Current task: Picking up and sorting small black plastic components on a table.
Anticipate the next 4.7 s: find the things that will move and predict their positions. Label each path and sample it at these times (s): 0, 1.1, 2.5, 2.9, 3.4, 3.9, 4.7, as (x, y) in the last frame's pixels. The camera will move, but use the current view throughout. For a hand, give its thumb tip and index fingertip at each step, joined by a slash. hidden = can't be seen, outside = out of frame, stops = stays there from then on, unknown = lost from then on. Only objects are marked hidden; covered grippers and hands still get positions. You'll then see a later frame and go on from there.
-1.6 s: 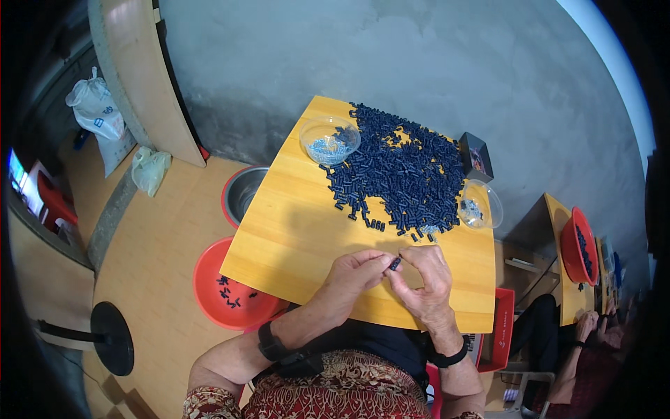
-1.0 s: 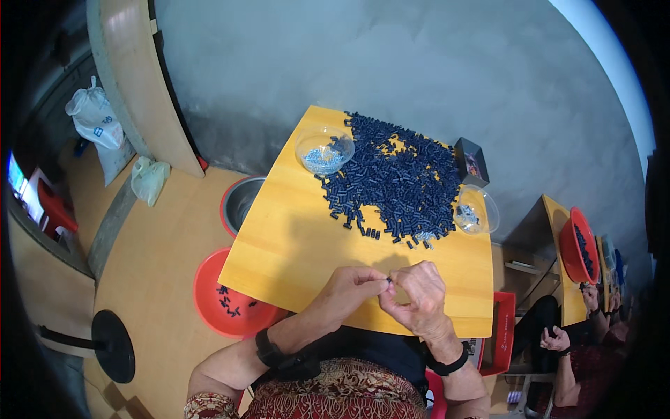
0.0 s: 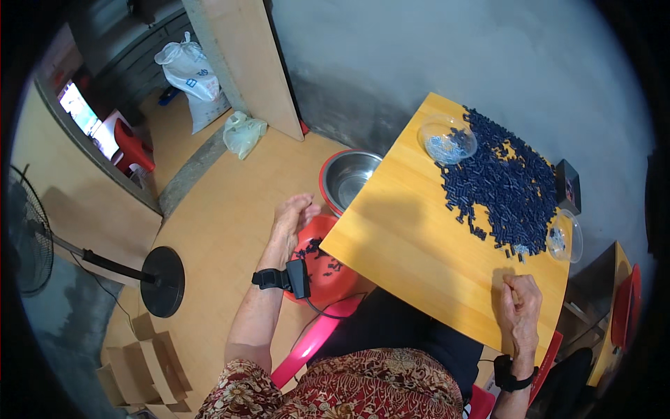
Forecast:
small black plastic component: (508, 253) (508, 253) (502, 276) (500, 279) (510, 281) (506, 280) (501, 284)
left hand: (306, 198)/(310, 197) (361, 207)/(369, 203) (496, 273)/(498, 273) (498, 275)/(501, 275) (506, 288)/(508, 279) (500, 282)/(503, 281) (494, 278)/(495, 283)
right hand: (509, 287)/(509, 282) (522, 270)/(522, 264) (506, 284)/(510, 282) (504, 289)/(509, 284) (508, 288)/(516, 284) (507, 289)/(514, 283) (500, 290)/(511, 284)

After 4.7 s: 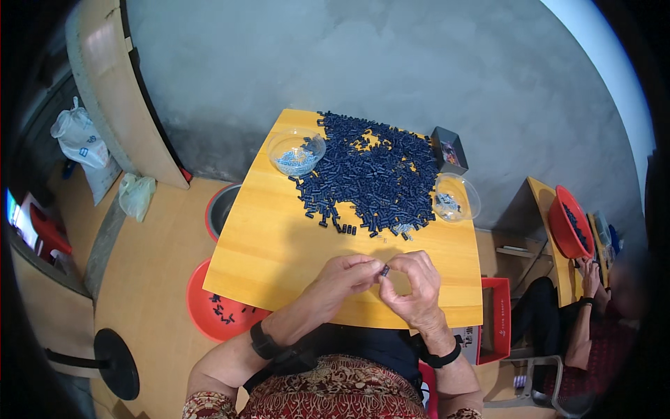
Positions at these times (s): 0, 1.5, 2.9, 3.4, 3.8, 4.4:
small black plastic component: (385, 270) (354, 245) (391, 265) (392, 268) stops
left hand: (375, 267)/(382, 270) (349, 246)/(353, 247) (384, 271)/(388, 267) (385, 274)/(388, 270) stops
right hand: (387, 276)/(394, 267) (389, 241)/(392, 239) (398, 259)/(396, 258) (396, 264)/(393, 262) (397, 266)/(396, 263) (391, 281)/(398, 260)

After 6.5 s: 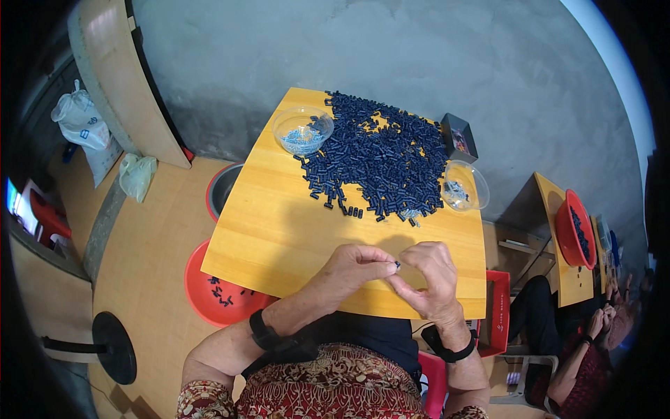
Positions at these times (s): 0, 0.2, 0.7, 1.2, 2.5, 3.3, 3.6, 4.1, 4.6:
small black plastic component: (398, 264) (395, 268) (397, 267) (399, 266) (317, 183) (360, 213) (360, 215) (362, 216) (367, 220)
left hand: (393, 268)/(395, 268) (393, 266)/(397, 268) (391, 260)/(397, 267) (396, 267)/(400, 269) (316, 186)/(322, 186) (357, 220)/(359, 215) (360, 224)/(361, 219) (362, 225)/(361, 217) (365, 229)/(365, 221)
right hand: (395, 272)/(407, 259) (394, 272)/(403, 263) (396, 272)/(406, 263) (395, 272)/(406, 265) (368, 188)/(367, 187) (371, 230)/(375, 224) (370, 234)/(373, 229) (376, 233)/(376, 231) (377, 232)/(376, 233)

